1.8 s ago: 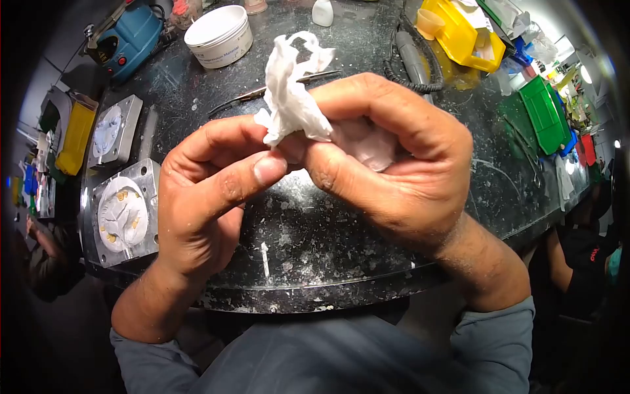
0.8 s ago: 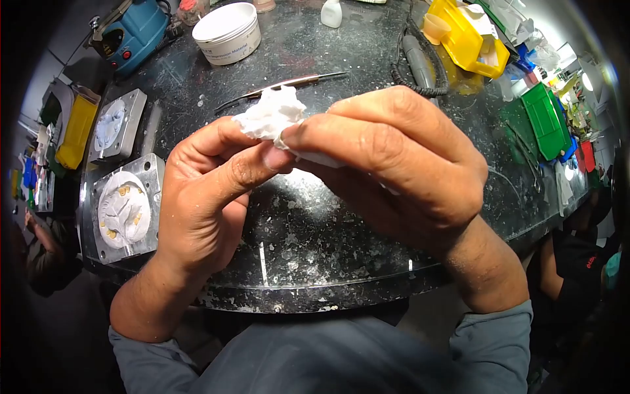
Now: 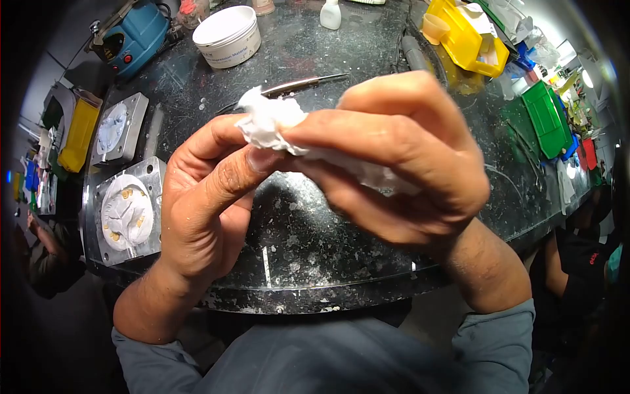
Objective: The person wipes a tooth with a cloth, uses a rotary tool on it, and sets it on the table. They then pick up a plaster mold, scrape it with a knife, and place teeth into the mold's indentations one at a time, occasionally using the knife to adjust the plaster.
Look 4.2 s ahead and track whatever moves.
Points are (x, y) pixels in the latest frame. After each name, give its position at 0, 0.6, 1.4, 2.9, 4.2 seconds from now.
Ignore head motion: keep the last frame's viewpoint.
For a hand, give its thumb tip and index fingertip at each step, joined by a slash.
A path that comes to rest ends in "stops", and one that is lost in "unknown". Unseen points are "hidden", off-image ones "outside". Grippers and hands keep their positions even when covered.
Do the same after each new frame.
crumpled white cloth: (281, 126) (293, 143) (297, 133) (363, 142) (326, 179)
left hand: (251, 149)/(277, 118) (259, 156)/(288, 126) (260, 155)/(294, 129) (258, 146)/(278, 109) (270, 175)/(266, 84)
right hand: (308, 159)/(301, 119) (306, 158)/(308, 134) (311, 150)/(313, 123) (335, 139)/(332, 108) (318, 183)/(319, 158)

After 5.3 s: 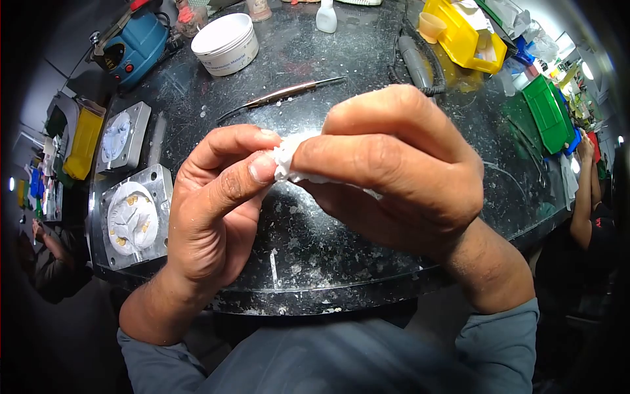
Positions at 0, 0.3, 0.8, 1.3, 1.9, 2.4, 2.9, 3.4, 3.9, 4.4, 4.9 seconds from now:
crumpled white cloth: (295, 163) (337, 169) (296, 158) (393, 58) (408, 95) (438, 78) (397, 63) (365, 102) (335, 144) (346, 134) (324, 158)
small yellowish tooth: hidden (279, 153) (270, 153) (254, 148) (244, 145) hidden hidden hidden hidden hidden hidden
small yellowish tooth: hidden hidden hidden (283, 171) (283, 171) (283, 167) (282, 158) (280, 145) hidden hidden hidden
left hand: (249, 165)/(258, 129) (250, 167)/(253, 128) (250, 174)/(247, 124) (239, 143)/(238, 139) (233, 148)/(231, 111) (276, 175)/(274, 156) (262, 165)/(261, 154) (256, 144)/(271, 127) (278, 172)/(256, 80) (282, 174)/(249, 76) (275, 172)/(236, 73)
right hand: (297, 168)/(295, 151) (324, 172)/(310, 147) (303, 170)/(298, 147) (400, 52)/(376, 18) (378, 40)/(355, 27) (377, 41)/(371, 22) (378, 55)/(360, 31) (358, 94)/(317, 55) (295, 162)/(295, 135) (296, 156)/(298, 143) (337, 170)/(300, 118)

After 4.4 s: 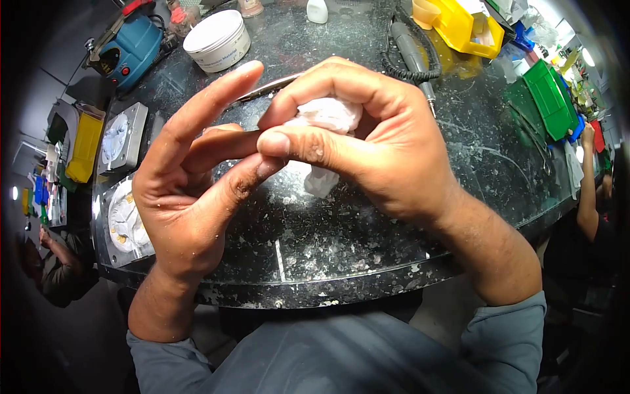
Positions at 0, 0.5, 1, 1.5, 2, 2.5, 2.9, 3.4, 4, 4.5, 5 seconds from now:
crumpled white cloth: (327, 118) (298, 141) (343, 68) (373, 62) (366, 66) (305, 108) (327, 90) (337, 145) (341, 152) (335, 133) (339, 160)
small yellowish tooth: (282, 154) (282, 154) (282, 154) (282, 154) (290, 145) (280, 141) (270, 137) (262, 134) (256, 130) (252, 127) (258, 130)
left hand: (266, 163)/(231, 68) (257, 160)/(220, 67) (259, 141)/(252, 95) (262, 151)/(260, 135) (276, 147)/(281, 134) (254, 145)/(249, 116) (252, 151)/(232, 101) (240, 151)/(238, 107) (251, 170)/(257, 113) (228, 148)/(232, 106) (238, 148)/(243, 95)
right hand: (275, 142)/(279, 130) (316, 154)/(268, 101) (339, 81)/(323, 53) (343, 82)/(333, 51) (330, 92)/(315, 58) (299, 130)/(274, 85) (310, 107)/(295, 62) (297, 147)/(275, 125) (294, 148)/(283, 128) (346, 139)/(273, 90) (287, 151)/(270, 128)

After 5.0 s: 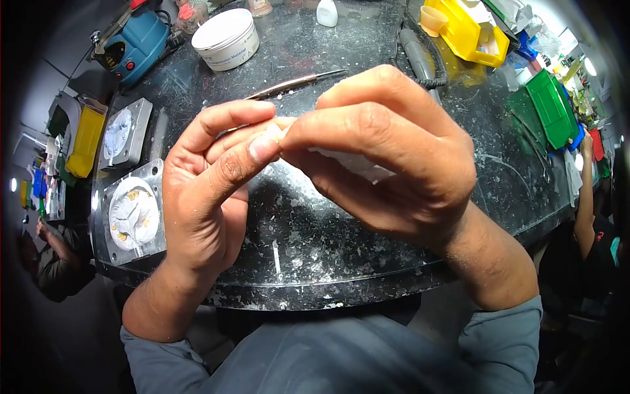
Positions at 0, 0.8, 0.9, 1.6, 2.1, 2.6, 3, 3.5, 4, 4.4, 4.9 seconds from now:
crumpled white cloth: (356, 164) (359, 111) (350, 119) (342, 129) (343, 130) (347, 139) (347, 143) (342, 138) (373, 135) stops
gray rotary tool: (416, 55) (416, 55) (416, 55) (416, 55) (416, 55) (416, 55) (416, 55) (416, 55) (415, 56) (415, 56) (428, 37)
small yellowish tooth: (275, 131) (276, 128) (276, 128) (281, 135) (279, 129) (289, 134) (290, 138) (290, 139) (247, 106) (256, 120) (257, 119)
left hand: (254, 149)/(258, 94) (248, 141)/(261, 103) (249, 142)/(260, 104) (255, 147)/(260, 119) (250, 139)/(266, 112) (262, 150)/(275, 120) (268, 155)/(277, 125) (268, 151)/(274, 128) (218, 118)/(252, 83) (219, 134)/(255, 85) (234, 136)/(255, 95)
right hand: (303, 154)/(291, 130) (347, 113)/(310, 70) (354, 126)/(310, 79) (301, 141)/(295, 123) (305, 141)/(295, 121) (313, 143)/(303, 125) (312, 146)/(308, 130) (306, 145)/(303, 129) (371, 43)/(392, 53) (405, 78)/(443, 90) (428, 16)/(413, 35)

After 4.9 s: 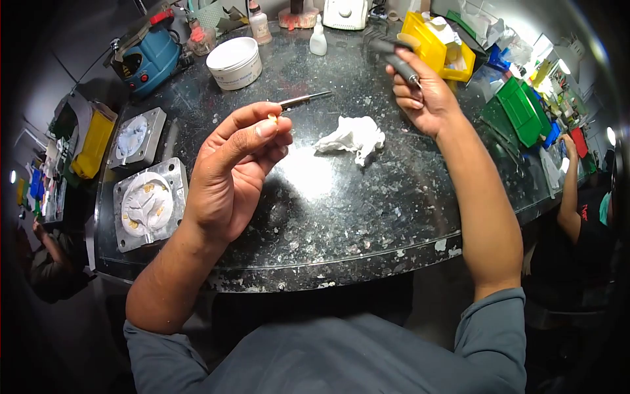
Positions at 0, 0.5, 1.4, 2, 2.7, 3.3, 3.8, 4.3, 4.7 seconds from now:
gray rotary tool: (397, 61) (359, 100) (366, 132) (367, 132) (367, 131) (367, 131) (370, 131) (368, 129) (401, 103)
small yellowish tooth: (273, 118) (278, 137) (277, 142) (277, 142) (277, 141) (278, 142) (277, 142) (275, 138) (253, 156)
left hand: (257, 128)/(270, 103) (268, 136)/(278, 113) (266, 141)/(268, 114) unknown
right hand: (396, 44)/(386, 60) (325, 156)/(315, 75) (327, 165)/(332, 111) (327, 163)/(332, 113) (330, 163)/(332, 110) (331, 163)/(332, 111) (335, 161)/(334, 112) (333, 159)/(332, 107) (350, 101)/(343, 73)

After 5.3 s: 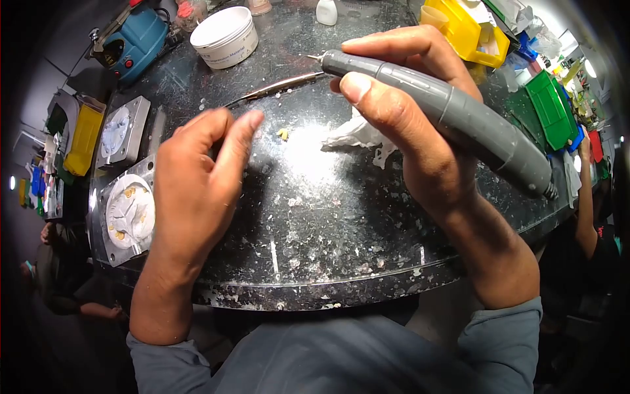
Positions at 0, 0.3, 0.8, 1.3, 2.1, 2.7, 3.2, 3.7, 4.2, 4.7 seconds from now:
gray rotary tool: (451, 108) (449, 114) (438, 122) (425, 164) (424, 151) (433, 143) (425, 178) (433, 143) (430, 55) (426, 68)
small yellowish tooth: (281, 133) (280, 133) (274, 119) (264, 123) (266, 146) hidden hidden (270, 145) stops
small yellowish tooth: (285, 136) (285, 136) (285, 136) (285, 136) (285, 136) (290, 140) (261, 111) (247, 102) (282, 136) (282, 136)
left hand: (246, 154)/(239, 163) (268, 142)/(275, 121) (263, 128)/(262, 120) (252, 139)/(238, 117) (261, 149)/(256, 139) (279, 140)/(283, 125) (235, 118)/(268, 96) (227, 110)/(245, 93) (260, 126)/(258, 118) (259, 302)/(244, 289)
right hand: (361, 88)/(351, 47) (355, 97)/(351, 54) (340, 101)/(342, 53) (332, 161)/(338, 77) (332, 147)/(337, 75) (339, 126)/(343, 59) (333, 166)/(340, 94) (349, 132)/(350, 58) (401, 45)/(416, 74) (410, 72)/(440, 85)

